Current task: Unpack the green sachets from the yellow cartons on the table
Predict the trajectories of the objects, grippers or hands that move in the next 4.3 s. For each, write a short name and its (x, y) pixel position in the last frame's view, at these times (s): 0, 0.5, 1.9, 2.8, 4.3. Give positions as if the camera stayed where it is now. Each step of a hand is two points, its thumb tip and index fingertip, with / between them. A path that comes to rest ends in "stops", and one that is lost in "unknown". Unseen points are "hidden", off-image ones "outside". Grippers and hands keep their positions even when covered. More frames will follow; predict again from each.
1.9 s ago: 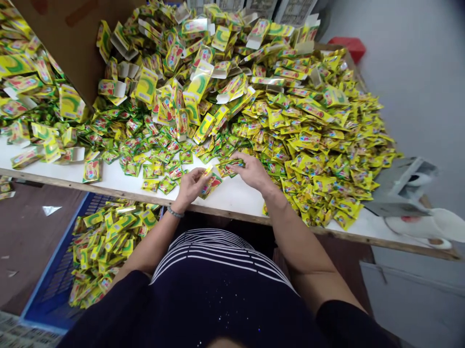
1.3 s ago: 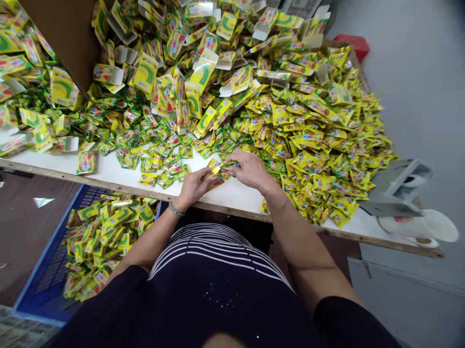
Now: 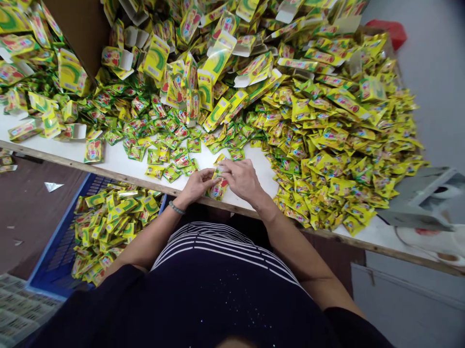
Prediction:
yellow carton: (217, 187) (216, 183) (221, 187) (167, 192) hidden
left hand: (222, 181)/(221, 174) (219, 181)/(207, 168) (221, 182)/(212, 173) (160, 188)/(156, 180) (153, 219)/(145, 207)
right hand: (221, 173)/(215, 167) (227, 173)/(226, 167) (225, 177)/(219, 178) (229, 188)/(234, 170) (228, 196)/(231, 188)

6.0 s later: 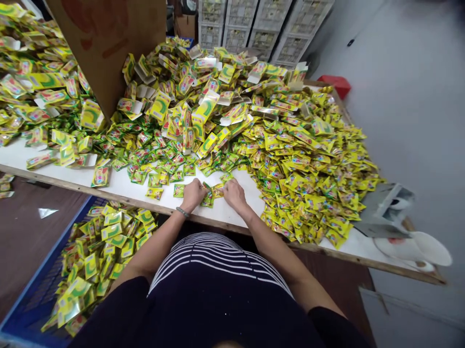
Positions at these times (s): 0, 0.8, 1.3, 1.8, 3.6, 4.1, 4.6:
yellow sachet: (219, 190) (220, 190) (231, 185) (233, 199) (226, 196) (226, 197) (230, 195)
green sachet: (206, 189) (212, 189) (225, 180) hidden hidden hidden hidden
left hand: (208, 190)/(202, 187) (215, 187)/(208, 188) (227, 171)/(220, 173) (209, 144)/(211, 133) unknown
right hand: (222, 187)/(224, 189) (218, 185)/(219, 186) (230, 184)/(230, 183) (234, 198)/(231, 195) (227, 195)/(226, 192) (227, 196)/(226, 192) (232, 195)/(231, 189)

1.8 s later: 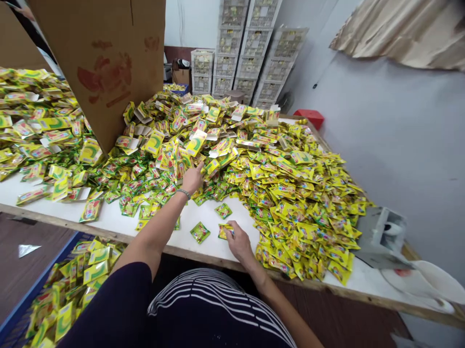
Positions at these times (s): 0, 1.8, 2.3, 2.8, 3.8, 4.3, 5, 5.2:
yellow carton: hidden hidden hidden hidden (205, 218) (213, 245) (208, 222) (214, 232)
yellow sachet: (226, 231) (219, 227) (219, 228) (223, 227) (229, 220) (223, 222) (237, 220) (230, 224)
right hand: (226, 229)/(224, 226) (219, 227)/(219, 223) (219, 227)/(218, 222) (224, 226)/(223, 220) (227, 220)/(231, 215) (223, 221)/(226, 217) (234, 216)/(235, 213) (230, 222)/(229, 217)

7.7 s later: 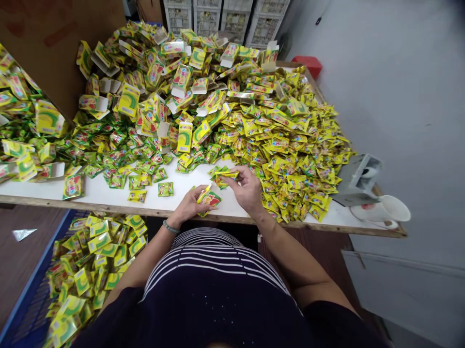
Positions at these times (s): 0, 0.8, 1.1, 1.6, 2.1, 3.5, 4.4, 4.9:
yellow sachet: (227, 175) (225, 179) (220, 183) (217, 184) hidden hidden hidden hidden
left hand: (216, 208)/(214, 189) (215, 205)/(212, 192) (218, 206)/(216, 192) (215, 202)/(211, 191) (211, 192)/(209, 190) (203, 195)/(194, 186) (199, 198)/(196, 186) (199, 198)/(192, 186)
right hand: (222, 178)/(229, 174) (220, 183)/(224, 175) (217, 187)/(216, 179) (218, 184)/(213, 184) (211, 180)/(208, 182) (203, 191)/(201, 193) (202, 190)/(198, 193) (202, 197)/(197, 187)

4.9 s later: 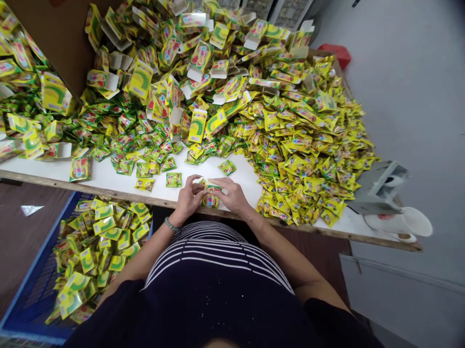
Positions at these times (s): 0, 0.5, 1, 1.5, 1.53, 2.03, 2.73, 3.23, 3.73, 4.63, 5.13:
yellow carton: (211, 194) (207, 192) (123, 216) hidden hidden hidden hidden hidden hidden hidden hidden
green sachet: hidden hidden hidden (206, 178) (206, 178) (216, 180) (214, 178) (216, 177) hidden hidden hidden
yellow sachet: hidden hidden (193, 155) (201, 166) (203, 167) (212, 165) stops
left hand: (208, 192)/(202, 179) (209, 192)/(202, 179) (132, 201)/(130, 196) (193, 175)/(187, 176) (197, 175)/(191, 175) (206, 177)/(206, 177) (221, 180)/(211, 174) (220, 170)/(211, 165) (197, 138)/(194, 130) (223, 186)/(219, 178) (221, 184)/(217, 176)
right hand: (212, 191)/(207, 180) (207, 193)/(203, 182) (190, 159)/(188, 148) (204, 174)/(201, 171) (206, 175)/(202, 168) (222, 172)/(225, 174) (224, 173)/(226, 176) (220, 178)/(228, 182) (226, 175)/(232, 183) (223, 169)/(230, 169) (226, 169)/(225, 169)

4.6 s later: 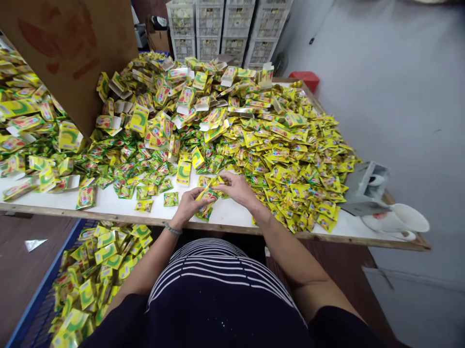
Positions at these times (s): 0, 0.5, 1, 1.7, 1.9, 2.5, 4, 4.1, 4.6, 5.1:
yellow carton: (206, 199) (206, 202) (206, 205) (204, 206) (204, 206) (203, 210) hidden hidden hidden hidden
green sachet: (171, 199) (171, 199) (171, 199) (171, 199) (171, 199) (171, 199) (180, 195) (186, 194) (201, 192) (203, 196)
yellow sachet: (204, 181) (204, 181) (204, 181) (204, 181) (204, 181) (204, 181) (210, 189) (211, 190) (209, 191) (210, 198)
left hand: (214, 199)/(211, 193) (212, 198)/(210, 191) (212, 197)/(206, 188) (207, 197)/(198, 189) (208, 198)/(200, 190) (206, 199)/(202, 192) (182, 198)/(176, 194) (190, 198)/(183, 193) (206, 201)/(197, 192) (206, 201)/(199, 201)
right hand: (213, 184)/(220, 184) (216, 184)/(215, 184) (211, 191)/(208, 196) (208, 192)/(202, 193) (207, 192)/(205, 189) (209, 199)/(205, 195) (207, 191)/(212, 187) (208, 189)/(212, 187) (208, 187)/(210, 191) (207, 196)/(212, 192)

